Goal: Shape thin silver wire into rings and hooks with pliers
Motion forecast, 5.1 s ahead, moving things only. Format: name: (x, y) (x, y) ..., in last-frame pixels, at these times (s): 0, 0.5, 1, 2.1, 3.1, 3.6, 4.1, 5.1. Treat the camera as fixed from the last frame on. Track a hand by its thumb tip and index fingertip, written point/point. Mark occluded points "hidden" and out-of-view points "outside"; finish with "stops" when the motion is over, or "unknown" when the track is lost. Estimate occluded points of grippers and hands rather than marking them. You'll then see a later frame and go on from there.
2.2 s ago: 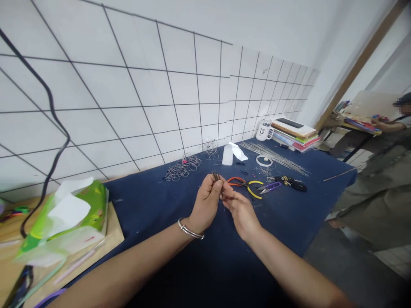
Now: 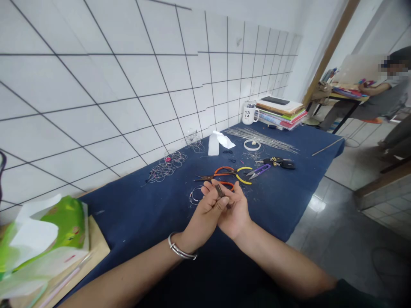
bundle of short silver wires: (221, 192) (222, 195) (221, 197) (222, 199) (208, 197) (201, 196) (200, 192) (216, 181)
left hand: (228, 198)/(234, 194) (230, 200)/(239, 195) (227, 203)/(237, 201) (225, 202)/(230, 199) (195, 182)/(217, 180) (193, 182)/(215, 183) (190, 179)/(211, 181) (218, 189)/(219, 193)
right hand: (239, 183)/(215, 181) (236, 185)/(217, 185) (234, 184)/(216, 186) (223, 194)/(226, 205) (202, 199)/(196, 200) (199, 196)/(203, 204) (197, 191)/(203, 200) (215, 182)/(219, 187)

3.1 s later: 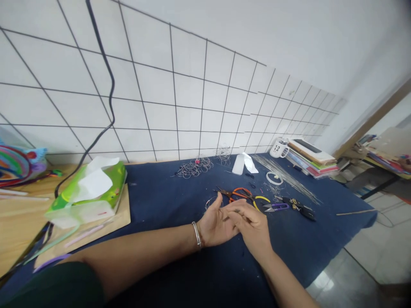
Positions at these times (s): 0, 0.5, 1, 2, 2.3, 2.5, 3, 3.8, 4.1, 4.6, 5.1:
bundle of short silver wires: (233, 214) (227, 210) (227, 206) (240, 201) (238, 202) (238, 201) stops
left hand: (223, 195)/(244, 202) (222, 194)/(241, 204) (220, 190)/(238, 200) (239, 210)/(238, 214) (239, 208)/(238, 214) stops
right hand: (232, 213)/(226, 212) (228, 209)/(229, 218) (227, 204)/(228, 214) (239, 202)/(241, 209) (239, 202)/(240, 208) (240, 202)/(239, 208) (241, 201)/(239, 207) (241, 200)/(241, 206) (241, 200)/(243, 208) (244, 200)/(244, 203) (243, 199)/(243, 204)

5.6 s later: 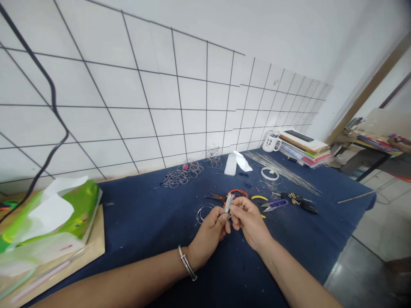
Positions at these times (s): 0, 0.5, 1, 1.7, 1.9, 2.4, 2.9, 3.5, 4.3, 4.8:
bundle of short silver wires: (229, 204) (229, 205) (229, 205) (228, 204) (228, 203) (229, 204) (227, 203) (244, 281) (232, 281) (232, 281)
small bunch of silver wires: hidden hidden hidden hidden hidden hidden hidden (250, 196) (233, 206) (230, 209)
left hand: (228, 214)/(229, 224) (227, 214)/(229, 225) (228, 213)/(229, 225) (228, 212)/(230, 223) (227, 212)/(230, 223) (227, 212)/(230, 223) (226, 211)/(229, 223) (230, 272)/(232, 278) (228, 219)/(230, 225) (224, 214)/(226, 221)
right hand: (234, 205)/(234, 208) (234, 204)/(234, 211) (233, 205)/(233, 211) (233, 205)/(233, 211) (233, 205)/(233, 211) (233, 205)/(232, 209) (234, 204)/(234, 210) (259, 190)/(258, 195) (234, 204)/(233, 209) (244, 198)/(234, 191)

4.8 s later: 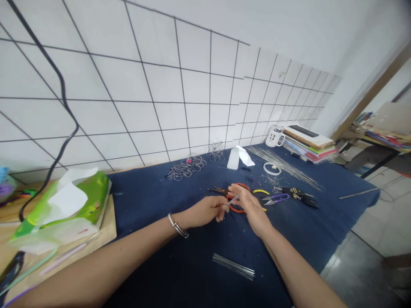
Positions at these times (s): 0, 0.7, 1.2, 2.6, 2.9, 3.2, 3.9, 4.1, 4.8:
small bunch of silver wires: (232, 201) (216, 169) (207, 158) (226, 180) (225, 180) (226, 184) (230, 190) (232, 190) (241, 199)
orange-handled scissors: (233, 192) (233, 192) (233, 192) (233, 192) (240, 198) (243, 197) (312, 223) (311, 216) (308, 210)
yellow-handled pliers: (259, 193) (259, 193) (259, 193) (254, 187) (257, 188) (259, 190) (301, 212) (299, 204) (302, 203)
left hand: (227, 206)/(229, 213) (213, 177)/(216, 182) (206, 168)/(210, 171) (223, 190)/(226, 195) (223, 191)/(226, 195) (224, 196)/(227, 196) (228, 201)/(232, 201) (228, 202)/(232, 203) (233, 207)/(237, 207)
right hand: (247, 191)/(237, 185) (215, 203)/(215, 197) (215, 199)/(210, 195) (254, 194)/(251, 188) (241, 197)/(240, 190) (245, 193)/(241, 187) (313, 216)/(297, 208) (307, 207)/(292, 201) (302, 202)/(292, 197)

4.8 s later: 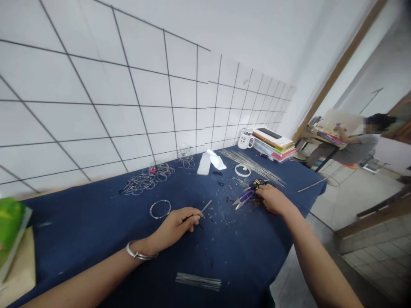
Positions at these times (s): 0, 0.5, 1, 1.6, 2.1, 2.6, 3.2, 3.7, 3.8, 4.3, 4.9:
small bunch of silver wires: (205, 207) (217, 195) (213, 196) (208, 187) (202, 192) stops
single thin silver wire: hidden hidden hidden (212, 194) (210, 201) (211, 203) (202, 197) stops
left hand: (197, 218)/(203, 217) (212, 204)/(213, 209) (210, 200)/(211, 206) (203, 194)/(204, 200) (197, 196)/(197, 199) (197, 196)/(196, 200) (194, 195)/(196, 198) (195, 194)/(198, 196) (197, 193)/(200, 195) (200, 200)/(205, 199) (196, 200)/(197, 203)
right hand: (266, 199)/(259, 196) (235, 192)/(231, 189) (219, 190)/(218, 193) (224, 187)/(223, 189) (221, 192)/(220, 193) (221, 198)/(220, 198) (213, 194)/(211, 196) (213, 194)/(211, 198) (214, 194)/(213, 198) (212, 194)/(210, 197) (211, 198)/(209, 200)

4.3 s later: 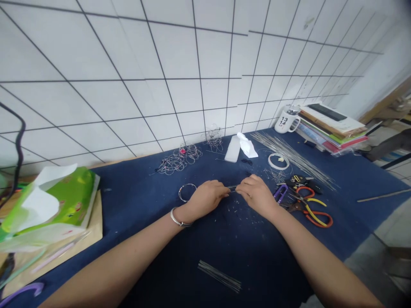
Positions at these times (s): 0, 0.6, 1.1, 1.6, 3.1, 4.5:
single thin silver wire: (232, 192) (231, 191) (230, 190) (231, 188) (230, 188) (227, 211)
left hand: (227, 194)/(231, 194) (222, 194)/(223, 197) (225, 192)/(227, 192) (229, 191)/(229, 190) (229, 189)/(230, 189) (218, 190)/(218, 193)

